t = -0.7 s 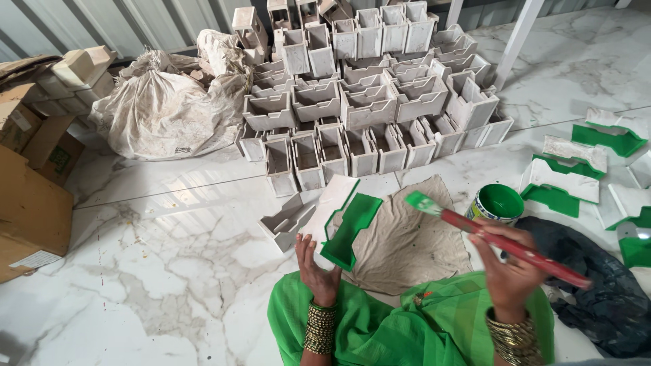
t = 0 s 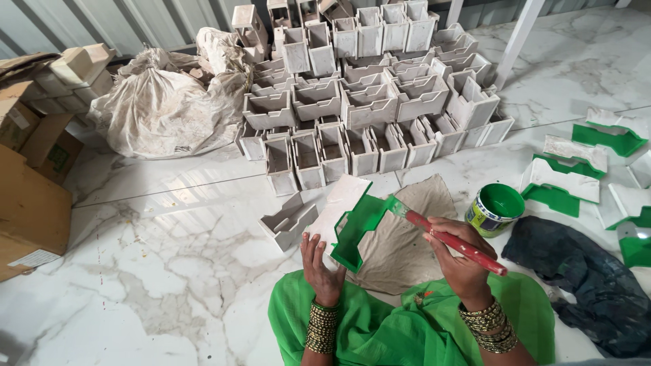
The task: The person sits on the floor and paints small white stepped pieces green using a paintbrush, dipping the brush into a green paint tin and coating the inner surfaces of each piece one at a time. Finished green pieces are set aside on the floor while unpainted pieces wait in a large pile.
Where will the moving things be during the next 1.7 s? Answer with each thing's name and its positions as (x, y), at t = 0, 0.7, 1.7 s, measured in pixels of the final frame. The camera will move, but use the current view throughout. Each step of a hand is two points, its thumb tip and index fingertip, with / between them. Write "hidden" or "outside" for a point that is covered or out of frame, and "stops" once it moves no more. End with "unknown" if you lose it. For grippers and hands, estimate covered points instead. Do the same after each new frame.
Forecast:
white and green stepped piece: (349, 221) (350, 220) (323, 213)
red-handled paintbrush: (447, 237) (457, 239) (527, 239)
left hand: (343, 256)/(321, 242) (344, 255)/(326, 246) (317, 244)/(316, 232)
right hand: (428, 235)/(440, 227) (434, 234)/(447, 227) (529, 244)/(547, 245)

